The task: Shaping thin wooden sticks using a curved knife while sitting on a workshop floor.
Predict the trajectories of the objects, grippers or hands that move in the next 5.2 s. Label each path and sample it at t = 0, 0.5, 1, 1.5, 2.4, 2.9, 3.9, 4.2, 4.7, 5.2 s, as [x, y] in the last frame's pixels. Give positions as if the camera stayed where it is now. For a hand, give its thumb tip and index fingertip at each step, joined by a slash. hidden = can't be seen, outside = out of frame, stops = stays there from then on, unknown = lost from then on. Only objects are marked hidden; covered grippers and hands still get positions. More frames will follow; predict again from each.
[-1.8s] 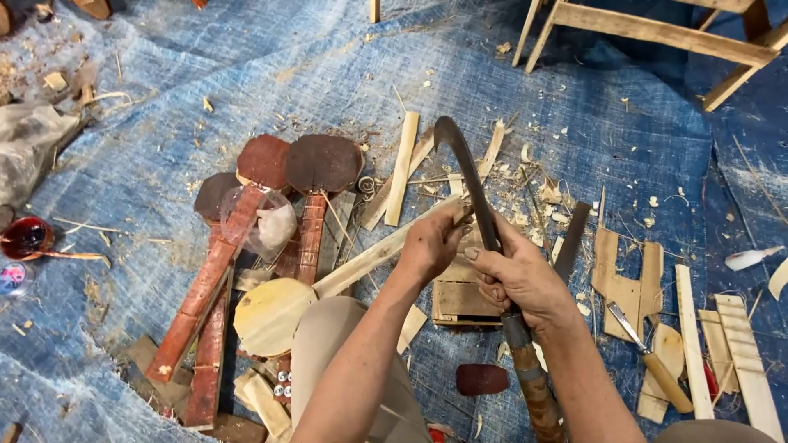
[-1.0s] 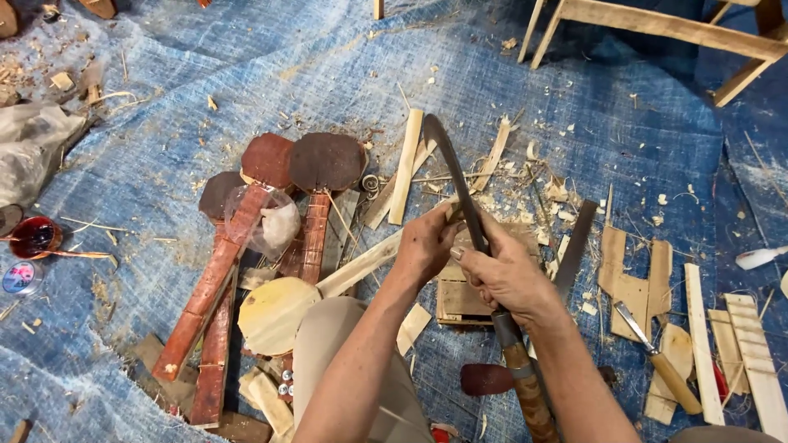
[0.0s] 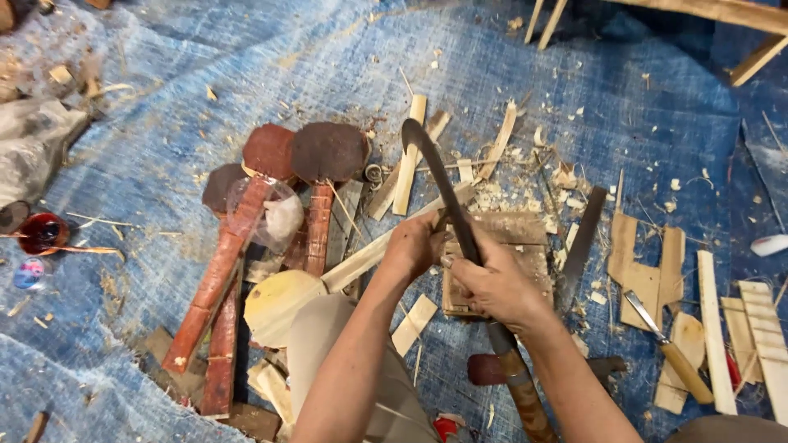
curved knife with long wooden handle: [480, 281] [489, 286] [503, 287] [491, 306] [499, 315] [510, 327] [480, 348] [517, 335] [487, 346] [479, 362]
green-skinned bamboo strip: [440, 223] [443, 228] [440, 238] [440, 252] [453, 244] [467, 240] [442, 255] [533, 243] [459, 249] [477, 263]
left hand: [447, 239]/[438, 238] [443, 246]/[440, 238] [421, 249]/[430, 228] [323, 173]/[329, 164] [333, 180]/[338, 172] [338, 175]/[343, 169] [338, 170]/[340, 164] stops
right hand: [454, 258]/[453, 214] [461, 260]/[451, 226] [477, 260]/[463, 237] [463, 289]/[450, 275] [473, 281]/[475, 271] [494, 339]/[486, 314] [466, 332]/[461, 321] [502, 335]/[490, 310] [477, 379]/[488, 326] [470, 387]/[476, 371]

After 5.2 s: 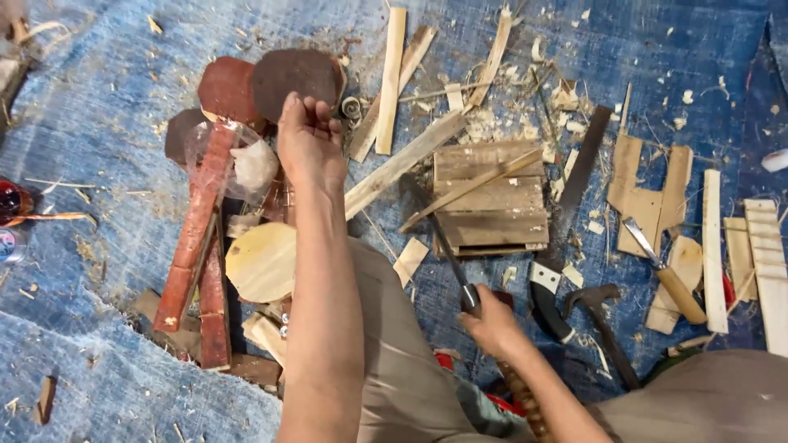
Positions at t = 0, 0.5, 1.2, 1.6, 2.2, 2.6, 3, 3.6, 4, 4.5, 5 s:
curved knife with long wooden handle: [468, 293] [466, 299] [487, 303] [487, 302] [552, 266] [552, 266] [562, 260] [592, 257] [588, 274] [589, 280] [616, 266]
green-skinned bamboo strip: [462, 193] [459, 205] [481, 193] [476, 172] [579, 127] [574, 124] [652, 97] [691, 100] [602, 138] [596, 153] [762, 112]
thin pale bamboo strip: hidden hidden hidden hidden [639, 110] [634, 108] [637, 115] [642, 124] [645, 130] [641, 144] hidden
left hand: [291, 99]/[291, 91] [282, 97]/[285, 89] [504, 194]/[533, 191] [507, 182]/[503, 190] [483, 205]/[494, 189] [482, 222]/[490, 204] [491, 231]/[492, 204] [459, 186]/[424, 182] [477, 199]/[444, 180] [497, 212]/[470, 174] [488, 219]/[504, 186]
right hand: [460, 317]/[466, 301] [465, 329]/[471, 308] [478, 327]/[484, 313] [477, 322]/[487, 317] [533, 291]/[543, 284] [537, 289]/[544, 272] [544, 280]/[557, 261] [567, 276]/[585, 258] [568, 292]/[579, 282] [570, 300]/[580, 290] [586, 293]/[601, 272]

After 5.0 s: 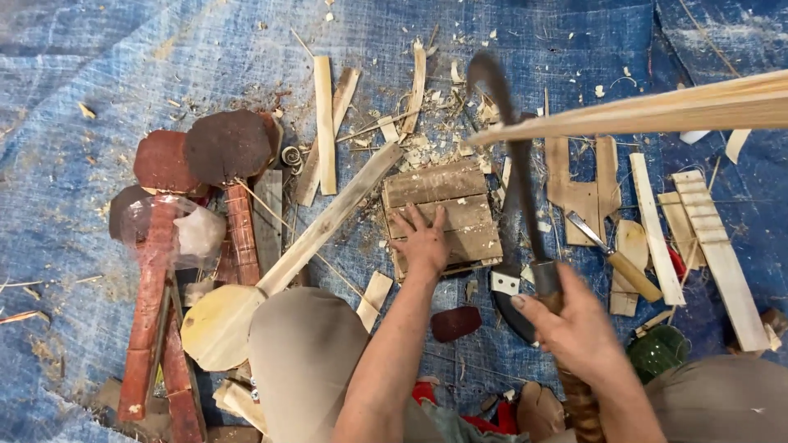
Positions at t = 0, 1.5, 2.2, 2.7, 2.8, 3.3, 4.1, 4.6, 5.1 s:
curved knife with long wooden handle: [543, 271] [560, 258] [516, 273] [484, 290] [479, 294] [463, 303] [500, 277] [487, 239] [518, 229]
green-skinned bamboo strip: [634, 113] [638, 112] [537, 217] [385, 168] [366, 141] [377, 170] [506, 97] [455, 60] [495, 41]
thin pale bamboo strip: hidden hidden [587, 204] [415, 129] [389, 99] [407, 140] [559, 77] [504, 43] [535, 17]
left hand: [431, 239]/[443, 204] [452, 244]/[440, 205] [498, 225]/[470, 144] [449, 150]/[455, 148] [418, 133]/[414, 115] [424, 161]/[425, 147] [434, 235]/[444, 211] [436, 248]/[449, 217] [437, 241]/[447, 211]
right hand: [519, 302]/[532, 279] [533, 297]/[543, 251] [501, 296]/[507, 277] [476, 318]/[492, 280] [476, 324]/[483, 287] [468, 363]/[473, 326] [492, 329]/[501, 308] [482, 284]/[492, 275] [502, 289]/[519, 273]

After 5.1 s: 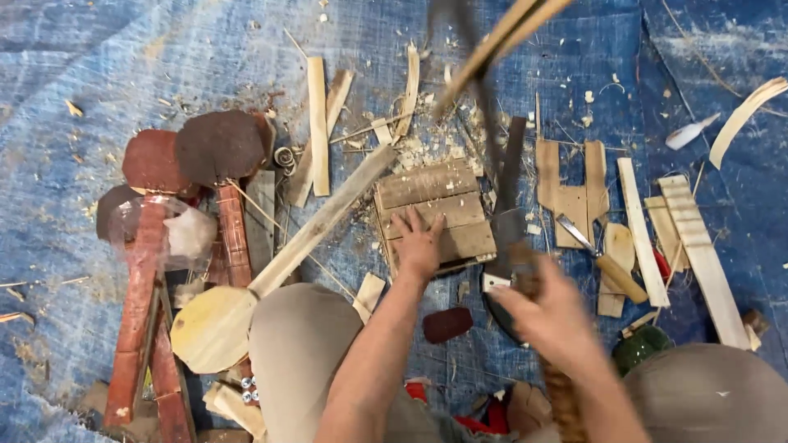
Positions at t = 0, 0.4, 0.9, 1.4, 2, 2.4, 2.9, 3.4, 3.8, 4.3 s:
curved knife with long wooden handle: [511, 230] [484, 245] [489, 250] [496, 235] [485, 249] [512, 225] [491, 246] [490, 276] [485, 285] [522, 276]
green-skinned bamboo strip: [486, 52] [467, 58] [471, 70] [480, 39] [468, 72] [496, 40] [497, 55] [526, 65] [584, 128] [598, 128]
thin pale bamboo strip: [523, 31] [518, 43] [530, 46] [550, 12] [523, 52] [540, 20] [556, 36] [582, 54] [626, 127] [622, 129]
left hand: [430, 245]/[440, 217] [422, 254]/[441, 217] [427, 244]/[439, 215] [429, 243]/[443, 212] [433, 253]/[435, 220] [434, 253]/[437, 221] [428, 233]/[422, 209] [422, 183]/[424, 169] [420, 174]/[423, 175] [406, 230]/[399, 209]
right hand: [497, 289]/[512, 273] [476, 297]/[488, 285] [482, 294]/[492, 282] [491, 288]/[502, 285] [482, 293]/[491, 284] [495, 289]/[514, 269] [487, 296]/[494, 286] [482, 339]/[494, 326] [478, 344]/[485, 325] [506, 339]/[518, 314]

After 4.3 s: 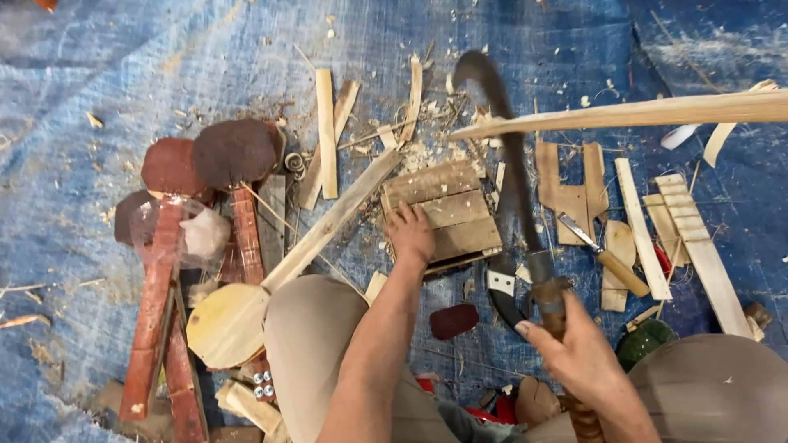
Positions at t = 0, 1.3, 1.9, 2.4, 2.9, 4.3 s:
curved knife with long wooden handle: [540, 266] [454, 298] [428, 278] [428, 270] [470, 264] [492, 231]
green-skinned bamboo strip: [616, 116] [499, 157] [411, 97] [427, 101] [411, 99] [458, 72]
thin pale bamboo strip: [640, 116] [534, 133] [416, 44] [418, 62] [426, 96] [495, 66]
left hand: [422, 225]/[414, 205] [505, 179]/[476, 174] [415, 103]/[412, 106] [435, 88]/[425, 96] [445, 84]/[442, 71] [424, 146]/[388, 84]
right hand: [525, 328]/[537, 303] [471, 346]/[472, 319] [436, 332]/[443, 322] [434, 319]/[446, 306] [470, 319]/[485, 311] [486, 286]/[496, 278]

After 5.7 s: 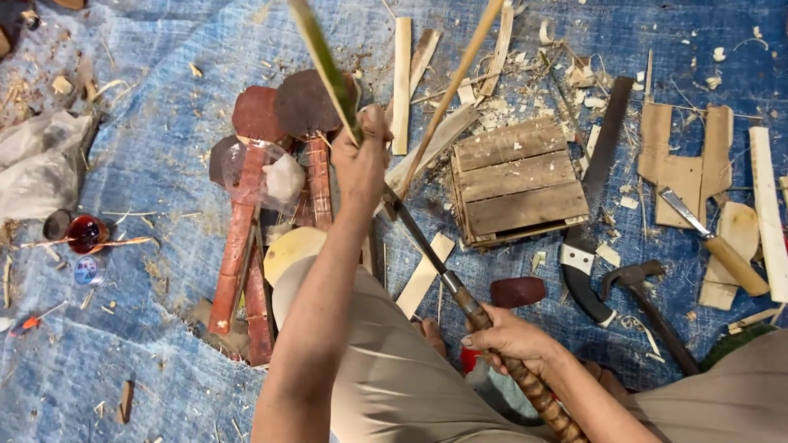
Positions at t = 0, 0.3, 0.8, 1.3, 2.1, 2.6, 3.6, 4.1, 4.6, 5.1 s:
curved knife with long wooden handle: [453, 284] [446, 290] [447, 291] [447, 285] [454, 292] [459, 297] [715, 260] [613, 226] [560, 226] [571, 244]
green-skinned bamboo strip: [345, 111] [385, 109] [347, 109] [322, 104] [287, 102] [211, 79] [386, 221] [401, 183] stops
thin pale bamboo strip: [449, 96] [440, 79] [440, 97] [464, 134] [464, 134] [464, 134] [464, 134] [468, 109] [446, 93] outside
left hand: [372, 112]/[387, 133] [408, 122]/[415, 131] [379, 104]/[391, 117] [350, 87]/[364, 112] [314, 81]/[340, 103] [258, 75]/[290, 99] [415, 195]/[417, 189] [442, 203]/[443, 199] [447, 211]/[447, 198] [434, 124]/[438, 120]
right hand: [464, 342]/[473, 331] [457, 348]/[465, 334] [461, 351]/[467, 340] [458, 347]/[464, 334] [464, 348]/[474, 339] [473, 355]/[478, 342] [720, 283]/[684, 281] [602, 238]/[596, 239] [545, 235]/[551, 240] [555, 246]/[557, 251]

